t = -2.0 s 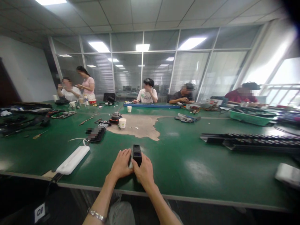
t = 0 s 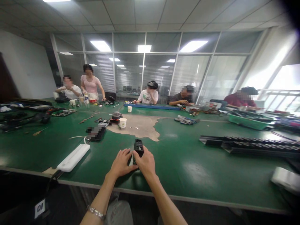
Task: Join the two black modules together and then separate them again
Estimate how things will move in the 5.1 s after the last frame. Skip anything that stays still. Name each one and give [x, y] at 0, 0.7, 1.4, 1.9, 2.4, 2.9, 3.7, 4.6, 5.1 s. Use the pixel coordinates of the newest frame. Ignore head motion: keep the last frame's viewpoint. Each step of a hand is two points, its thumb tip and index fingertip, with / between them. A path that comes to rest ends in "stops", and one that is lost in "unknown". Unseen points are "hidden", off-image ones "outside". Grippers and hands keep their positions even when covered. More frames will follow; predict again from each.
black plastic module housing: [138, 149] [137, 154] [152, 152] [153, 155] [150, 152] [138, 148] [136, 153] [150, 154] [150, 154]
left hand: [137, 167]/[134, 152] [132, 166]/[132, 148] [138, 165]/[133, 150] [138, 164]/[134, 152] [137, 164]/[134, 151] [136, 165]/[130, 146] [133, 165]/[131, 149] [137, 163]/[135, 152] [137, 165]/[133, 151]
right hand: [136, 151]/[139, 149] [134, 161]/[141, 151] [150, 155]/[153, 149] [150, 160]/[159, 153] [149, 156]/[151, 150] [135, 151]/[139, 150] [134, 157]/[138, 152] [148, 159]/[155, 152] [149, 158]/[152, 153]

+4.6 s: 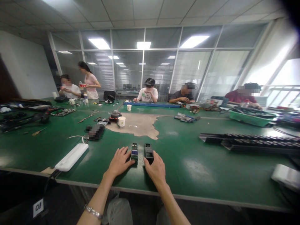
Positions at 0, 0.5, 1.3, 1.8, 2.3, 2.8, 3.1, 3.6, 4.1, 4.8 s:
black plastic module housing: [149, 153] [148, 153] [134, 150] [134, 151] [147, 148] [148, 154] [149, 154] [138, 147] [134, 150] [135, 152]
circuit board module with blue display: [135, 154] [135, 154] [129, 157] [129, 158] [134, 154] [134, 154] [134, 154] [134, 154] [130, 157] [129, 158]
right hand: [146, 158]/[154, 151] [147, 157]/[150, 152] [132, 154]/[137, 149] [131, 157]/[138, 150] [144, 152]/[147, 147] [146, 160]/[152, 152] [145, 160]/[156, 152] [137, 150]/[140, 146] [132, 152]/[136, 150] [131, 156]/[137, 151]

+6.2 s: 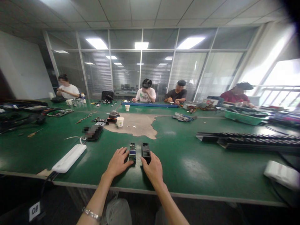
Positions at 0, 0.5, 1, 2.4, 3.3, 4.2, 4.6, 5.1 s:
black plastic module housing: [146, 153] [135, 147] [132, 151] [146, 153] [134, 146] [132, 151] [142, 143] [146, 153]
circuit board module with blue display: [132, 153] [128, 155] [127, 157] [133, 153] [128, 155] [126, 157] [132, 153] [132, 153]
left hand: [133, 162]/[131, 151] [133, 164]/[129, 147] [129, 161]/[125, 144] [133, 161]/[130, 150] [133, 164]/[127, 146] [127, 162]/[126, 145] [133, 164]/[130, 150] [134, 162]/[131, 151]
right hand: [144, 157]/[149, 152] [133, 149]/[136, 147] [130, 155]/[134, 152] [144, 157]/[149, 151] [132, 149]/[136, 147] [129, 157]/[135, 152] [140, 148]/[142, 143] [145, 157]/[149, 152]

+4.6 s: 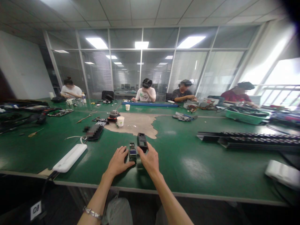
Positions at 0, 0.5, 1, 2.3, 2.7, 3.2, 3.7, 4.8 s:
black plastic module housing: [142, 142] [147, 152] [146, 152] [133, 150] [133, 152] [135, 144] [147, 152] [135, 145]
circuit board module with blue display: [133, 153] [133, 153] [133, 153] [127, 157] [127, 158] [129, 156] [133, 153] [128, 155]
left hand: [134, 163]/[130, 150] [134, 162]/[131, 150] [133, 161]/[132, 150] [130, 161]/[126, 144] [126, 163]/[127, 145] [133, 164]/[129, 148] [134, 162]/[130, 150] [133, 164]/[128, 146]
right hand: [140, 148]/[142, 143] [145, 157]/[149, 152] [144, 159]/[151, 152] [130, 154]/[135, 150] [130, 158]/[138, 151] [133, 147]/[135, 146] [145, 156]/[149, 151] [133, 149]/[136, 148]

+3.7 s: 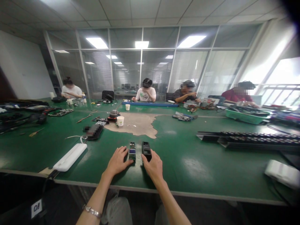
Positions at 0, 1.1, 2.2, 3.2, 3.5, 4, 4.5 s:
black plastic module housing: [146, 151] [134, 145] [132, 150] [144, 152] [144, 152] [134, 145] [131, 149]
circuit board module with blue display: [132, 153] [128, 154] [126, 157] [132, 153] [132, 153] [128, 155] [125, 156]
left hand: [133, 161]/[130, 149] [133, 163]/[127, 145] [127, 161]/[126, 144] [133, 161]/[130, 150] [133, 161]/[130, 150] [133, 165]/[125, 144] [130, 162]/[124, 142]
right hand: [144, 155]/[148, 151] [132, 148]/[135, 147] [129, 156]/[134, 151] [142, 157]/[148, 151] [141, 158]/[150, 150] [133, 148]/[135, 147] [129, 153]/[133, 150]

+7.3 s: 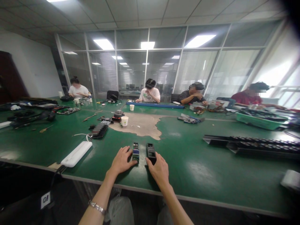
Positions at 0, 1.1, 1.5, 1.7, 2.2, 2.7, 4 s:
black plastic module housing: [151, 153] [135, 150] [136, 150] [135, 150] [135, 149] [135, 148] [148, 153]
circuit board module with blue display: [136, 153] [130, 156] [130, 156] [130, 156] [130, 156] [130, 156] [135, 153]
left hand: [138, 162]/[134, 150] [132, 160]/[129, 143] [132, 162]/[129, 143] [133, 163]/[130, 143] [134, 163]/[129, 142] [133, 162]/[131, 146] unknown
right hand: [149, 158]/[154, 153] [133, 155]/[138, 153] [132, 154]/[138, 148] [133, 153]/[138, 150] [132, 153]/[140, 146] [133, 152]/[136, 149] [145, 159]/[153, 151]

